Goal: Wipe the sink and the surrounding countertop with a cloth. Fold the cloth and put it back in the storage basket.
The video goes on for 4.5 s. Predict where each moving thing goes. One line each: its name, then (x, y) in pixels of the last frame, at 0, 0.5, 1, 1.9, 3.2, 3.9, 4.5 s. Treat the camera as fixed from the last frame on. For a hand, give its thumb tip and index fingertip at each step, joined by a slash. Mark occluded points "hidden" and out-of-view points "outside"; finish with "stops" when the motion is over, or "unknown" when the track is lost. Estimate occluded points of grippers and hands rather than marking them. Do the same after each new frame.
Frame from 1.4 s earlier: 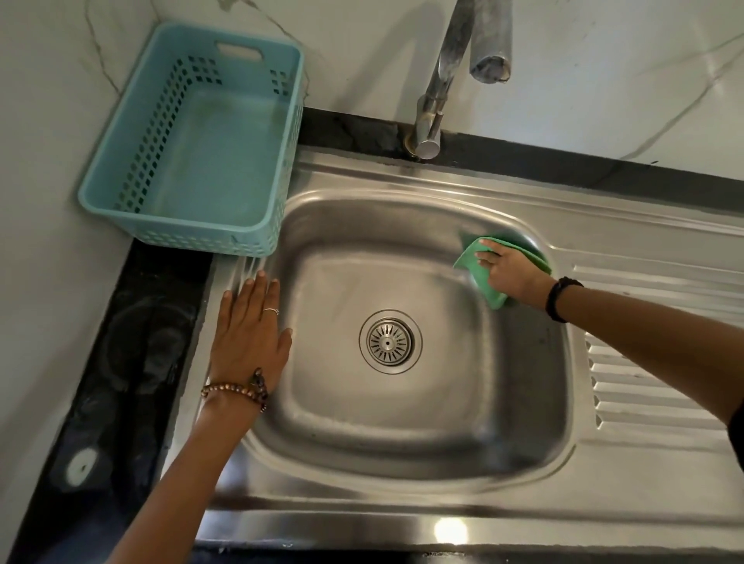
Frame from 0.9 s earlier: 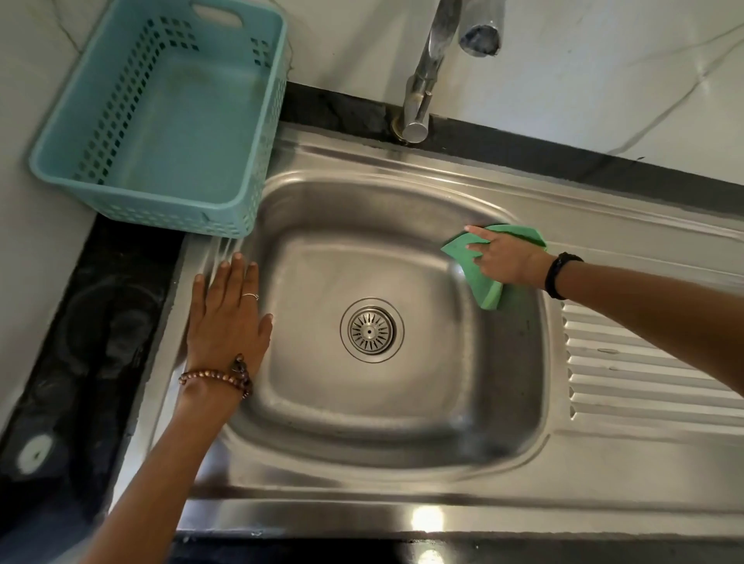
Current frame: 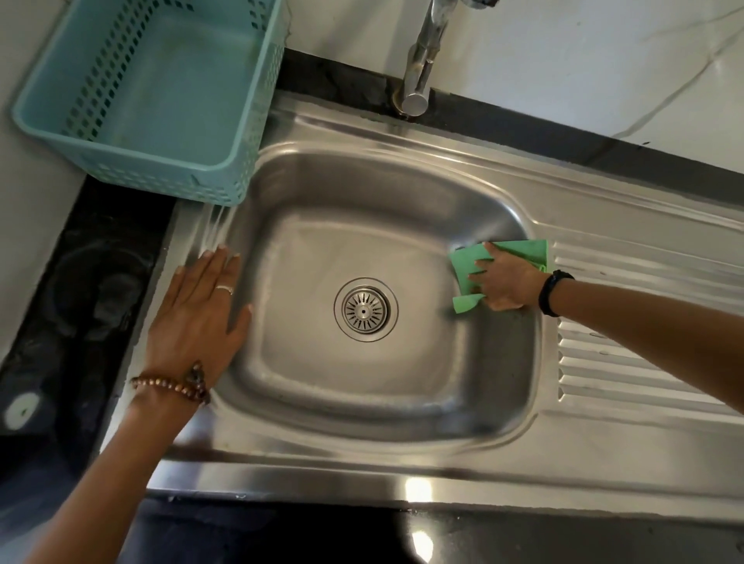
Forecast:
green cleaning cloth: (491, 266) (496, 350) (482, 420) (308, 412) (250, 259) (298, 192) (367, 286)
left hand: (247, 303)/(228, 263) (225, 380)/(204, 332) (255, 485)/(239, 374) (248, 488)/(156, 358) (254, 395)/(198, 336) (265, 391)/(208, 338) (282, 288)/(278, 257)
right hand: (481, 296)/(483, 284) (481, 372)/(483, 371) (436, 398)/(459, 416) (256, 377)/(267, 379) (251, 258)/(259, 253) (332, 186)/(344, 192) (409, 258)/(378, 252)

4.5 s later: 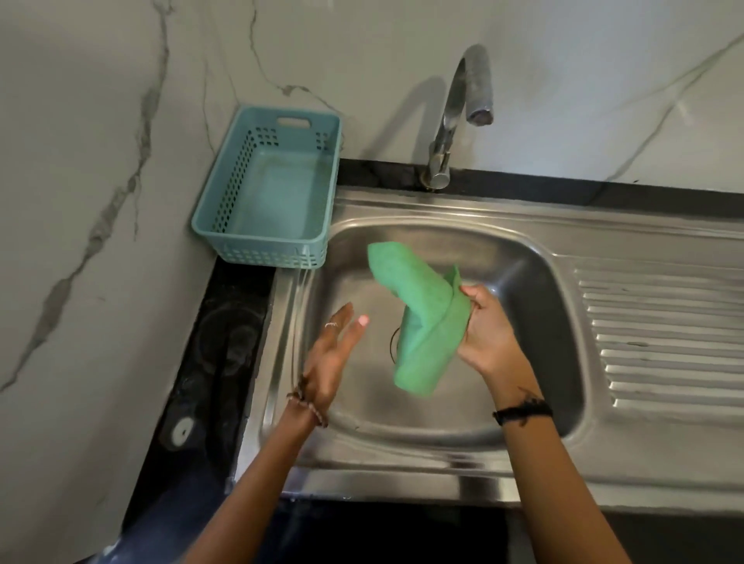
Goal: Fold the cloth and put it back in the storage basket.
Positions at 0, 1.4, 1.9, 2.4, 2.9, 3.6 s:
green cleaning cloth: (425, 314) (469, 298) (465, 325) (428, 331) (344, 211) (278, 194)
left hand: (364, 318)/(355, 299) (401, 312)/(423, 288) (388, 299)/(408, 309) (379, 332)/(366, 308) (294, 232)/(300, 214) (250, 211)/(252, 216)
right hand: (455, 288)/(431, 286) (512, 322)/(511, 294) (525, 292)/(510, 314) (474, 322)/(467, 314) (385, 176)/(386, 126) (286, 144)/(266, 127)

